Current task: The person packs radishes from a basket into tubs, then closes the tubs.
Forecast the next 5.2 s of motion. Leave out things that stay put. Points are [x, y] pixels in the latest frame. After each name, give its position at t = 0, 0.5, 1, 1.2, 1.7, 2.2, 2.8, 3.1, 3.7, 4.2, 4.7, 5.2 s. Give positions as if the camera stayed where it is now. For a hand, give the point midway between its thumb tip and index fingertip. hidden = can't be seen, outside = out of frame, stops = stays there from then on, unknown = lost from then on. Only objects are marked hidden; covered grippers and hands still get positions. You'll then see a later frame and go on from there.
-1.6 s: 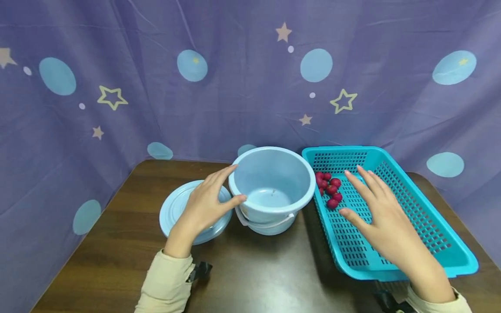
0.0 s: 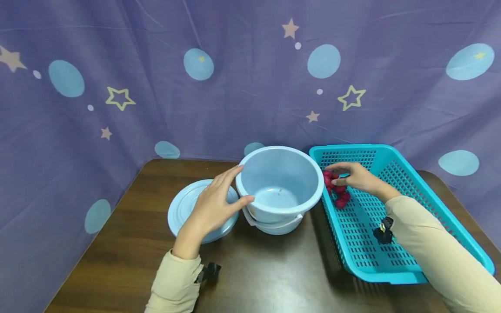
red radish: [329, 190] [328, 182] [339, 177] [343, 174] [347, 164] [341, 153] [307, 170] [298, 186] [294, 190] hidden hidden hidden
right hand: [322, 175] [318, 181] [331, 177] [335, 174] [340, 162] [334, 152] [301, 170] [291, 187] [286, 191] [303, 169] [331, 170] [332, 187]

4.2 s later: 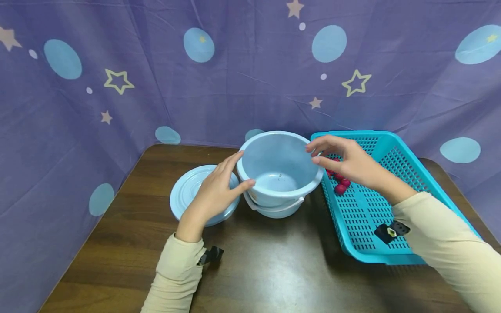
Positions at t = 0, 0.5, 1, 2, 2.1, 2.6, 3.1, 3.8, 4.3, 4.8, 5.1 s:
red radish: [340, 189] [340, 189] [340, 189] [339, 190] [339, 192] [338, 189] [343, 173] [339, 161] [323, 154] [302, 164] [298, 171]
right hand: [304, 155] [332, 157] [332, 174] [333, 189] [331, 192] [331, 190] [335, 173] [332, 161] [317, 154] [296, 167] [291, 175]

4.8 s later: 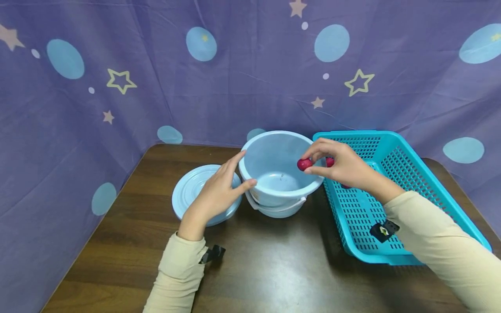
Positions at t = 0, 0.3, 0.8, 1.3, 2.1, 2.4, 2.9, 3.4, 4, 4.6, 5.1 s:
red radish: [305, 164] [301, 171] [293, 188] hidden hidden hidden hidden hidden hidden hidden hidden
red radish: [347, 183] [347, 183] [347, 183] [347, 183] [347, 183] [347, 183] [347, 183] [345, 183] [349, 181] [345, 166] [336, 155]
right hand: [298, 167] [294, 174] [293, 174] [313, 159] [343, 169] [343, 175] [339, 184] [337, 185] [340, 182] [337, 166] [328, 153]

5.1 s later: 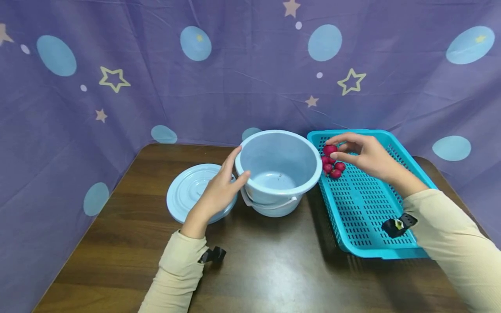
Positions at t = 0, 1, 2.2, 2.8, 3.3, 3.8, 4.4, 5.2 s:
red radish: [330, 151] [291, 154] hidden hidden hidden hidden hidden hidden
right hand: [323, 150] [284, 156] [304, 138] [326, 146] [332, 154] [334, 163] [332, 167] [336, 164]

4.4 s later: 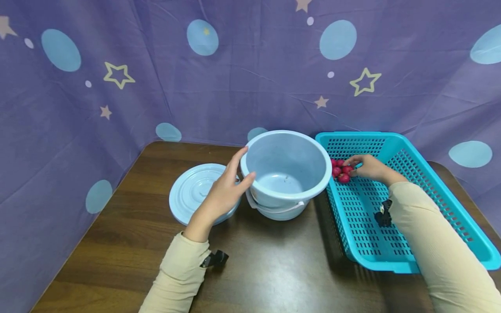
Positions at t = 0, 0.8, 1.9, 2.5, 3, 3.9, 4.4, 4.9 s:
red radish: [348, 170] [353, 169] [333, 166] [303, 178] hidden hidden hidden hidden
right hand: [340, 170] [345, 168] [328, 168] [299, 181] [301, 176] [335, 155] [335, 166] [336, 173]

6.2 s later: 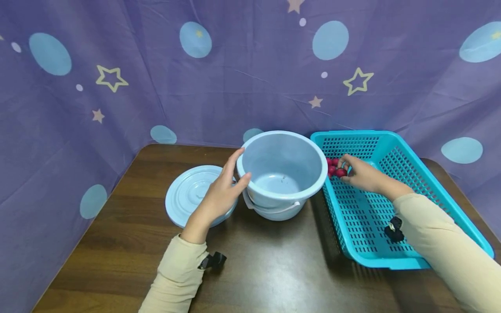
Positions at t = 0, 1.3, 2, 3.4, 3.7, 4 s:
red radish: [341, 172] [331, 163] [312, 175] [268, 177] stops
right hand: [333, 174] [325, 166] [307, 178] [324, 160] [322, 169] [321, 175]

